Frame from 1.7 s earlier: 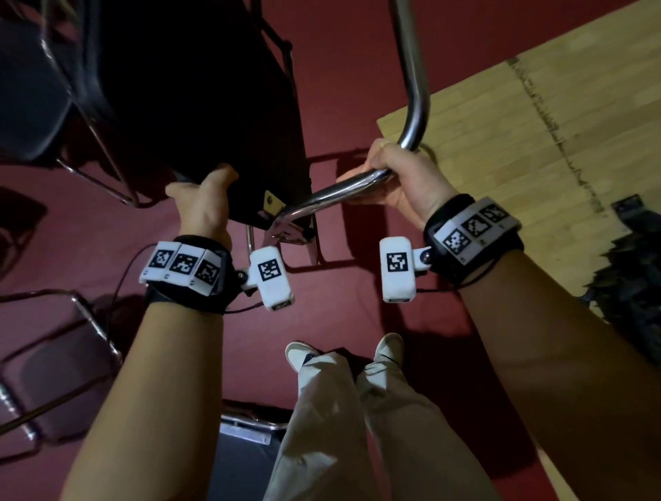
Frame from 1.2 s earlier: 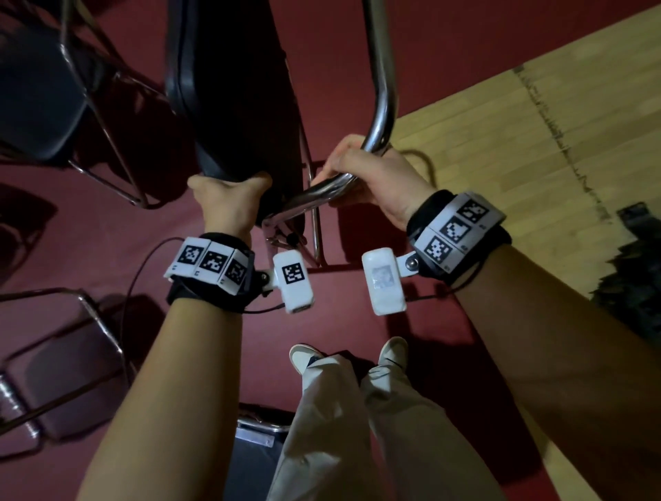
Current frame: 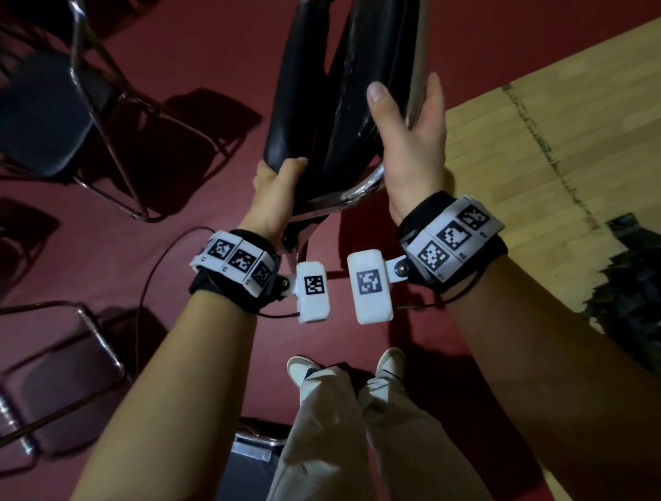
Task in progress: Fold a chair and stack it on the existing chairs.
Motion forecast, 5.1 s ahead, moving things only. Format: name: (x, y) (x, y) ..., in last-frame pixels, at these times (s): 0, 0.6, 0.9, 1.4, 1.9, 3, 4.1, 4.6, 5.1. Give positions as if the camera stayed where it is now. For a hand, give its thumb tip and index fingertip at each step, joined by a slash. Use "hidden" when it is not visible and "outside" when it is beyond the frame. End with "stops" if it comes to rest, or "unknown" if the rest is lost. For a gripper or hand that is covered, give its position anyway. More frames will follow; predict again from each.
black padded folding chair: (341, 108) (432, 135) (445, 167) (459, 236) (402, 318) (398, 372) (395, 368) (393, 367) (378, 372)
left hand: (303, 154)/(285, 157) (369, 205)/(341, 189) (386, 219)/(382, 235) (431, 278)/(445, 278) (370, 372)/(377, 375) (362, 429)/(362, 429) (372, 418)/(369, 417) (373, 423)/(368, 417) (357, 433)/(349, 424)
right hand: (370, 89)/(424, 84) (463, 145)/(469, 144) (498, 178)/(503, 190) (525, 279)/(489, 279) (471, 358)/(447, 367) (420, 423)/(419, 425) (425, 406)/(430, 409) (420, 408)/(420, 413) (420, 412)/(420, 410)

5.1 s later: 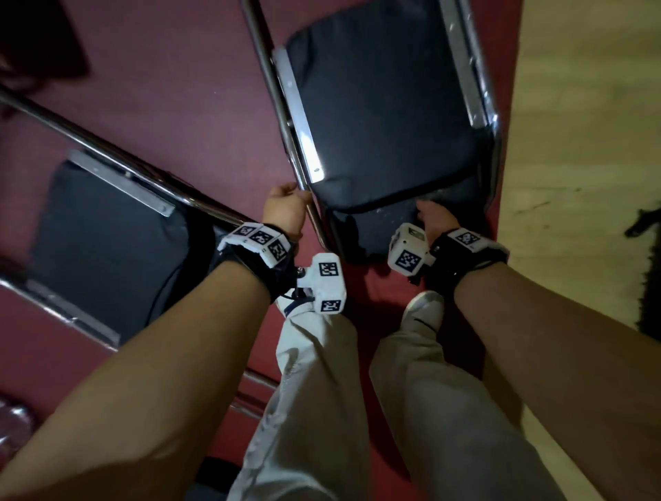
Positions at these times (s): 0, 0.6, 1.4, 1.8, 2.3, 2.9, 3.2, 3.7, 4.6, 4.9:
black padded folding chair: (382, 114) outside stops

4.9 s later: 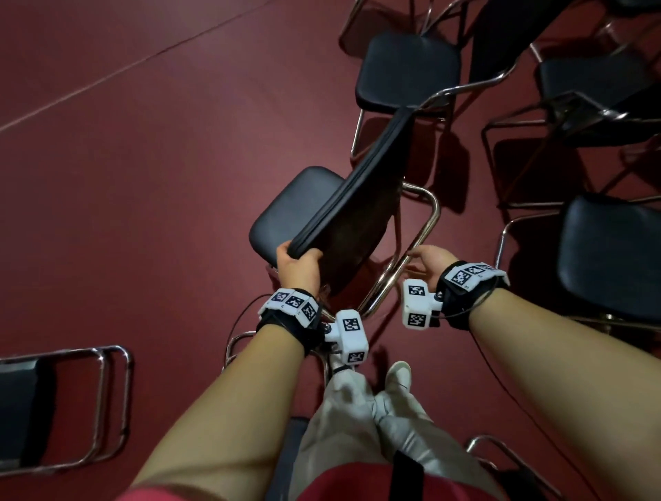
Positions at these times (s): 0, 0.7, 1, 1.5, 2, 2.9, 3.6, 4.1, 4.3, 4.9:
black padded folding chair: (336, 217) (321, 207) (314, 207) (319, 185) (314, 199) (313, 212) (316, 213) (314, 221) (315, 231) (315, 232)
left hand: (318, 252)/(299, 241) (269, 232)/(249, 217) (260, 223)/(234, 214) (274, 178)/(256, 168) (271, 217)/(250, 218) (273, 238)/(276, 239) (320, 268)/(321, 267) (305, 270)/(301, 271) (293, 265)/(294, 267) (285, 256)/(283, 253)
right hand: (405, 256)/(408, 258) (384, 277)/(389, 289) (384, 286)/(392, 289) (405, 255)/(406, 253) (423, 236)/(421, 233) (432, 242)/(441, 231) (429, 246)/(442, 237) (369, 272)/(366, 279) (373, 277)/(367, 280) (376, 279)/(368, 281)

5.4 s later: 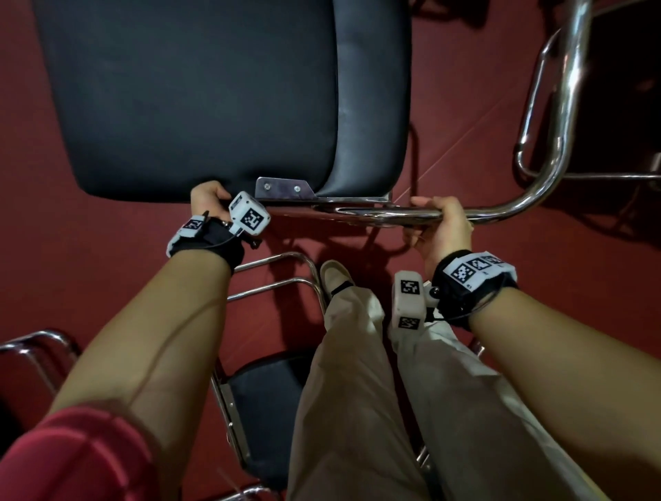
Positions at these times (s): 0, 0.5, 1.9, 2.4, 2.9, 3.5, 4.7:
black padded folding chair: (258, 103) (320, 77) outside outside outside outside outside
left hand: (231, 202)/(212, 199) (292, 185)/(281, 177) (571, 120)/(506, 140) (608, 103)/(524, 57) outside/(585, 46) outside outside
right hand: (429, 203)/(409, 204) (497, 194)/(477, 198) outside outside outside outside unknown

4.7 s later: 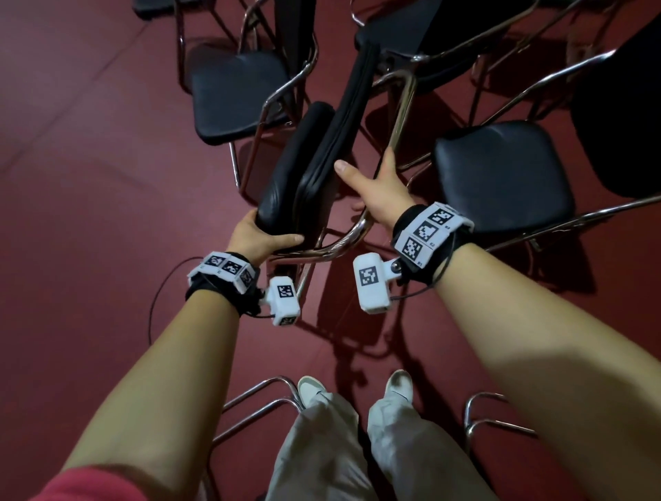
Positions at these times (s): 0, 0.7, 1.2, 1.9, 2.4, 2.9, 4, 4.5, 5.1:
black padded folding chair: (325, 170) (330, 171) (317, 176) (266, 207) (256, 221) (212, 240) (173, 316) (199, 326) (224, 322)
left hand: (299, 237)/(274, 215) (277, 242)/(297, 271) (243, 223)/(245, 236) (150, 260)/(180, 268) (144, 275)/(181, 271) (64, 248)/(115, 252) (6, 357)/(34, 363) (78, 370)/(103, 375) (119, 368)/(124, 375)
right hand: (329, 159)/(386, 147) (308, 176)/(367, 152) (298, 218)/(326, 173) (236, 259)/(225, 221) (198, 290)/(206, 245) (117, 270)/(138, 244) (75, 351)/(102, 322) (113, 381)/(128, 356) (138, 374)/(145, 356)

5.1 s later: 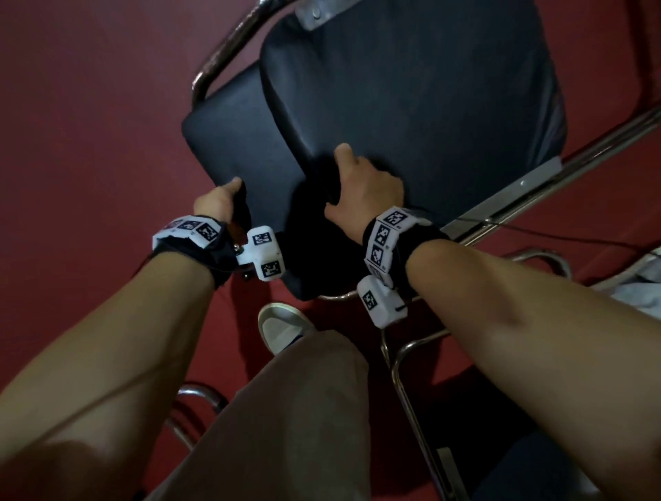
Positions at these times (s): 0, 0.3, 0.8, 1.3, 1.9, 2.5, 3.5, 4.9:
black padded folding chair: (398, 119) (397, 120) (409, 131) stops
left hand: (240, 177)/(237, 194) (255, 186)/(254, 191) (316, 118)/(302, 119) unknown
right hand: (327, 204)/(340, 160) (334, 203)/(335, 172) (437, 145)/(439, 104) unknown

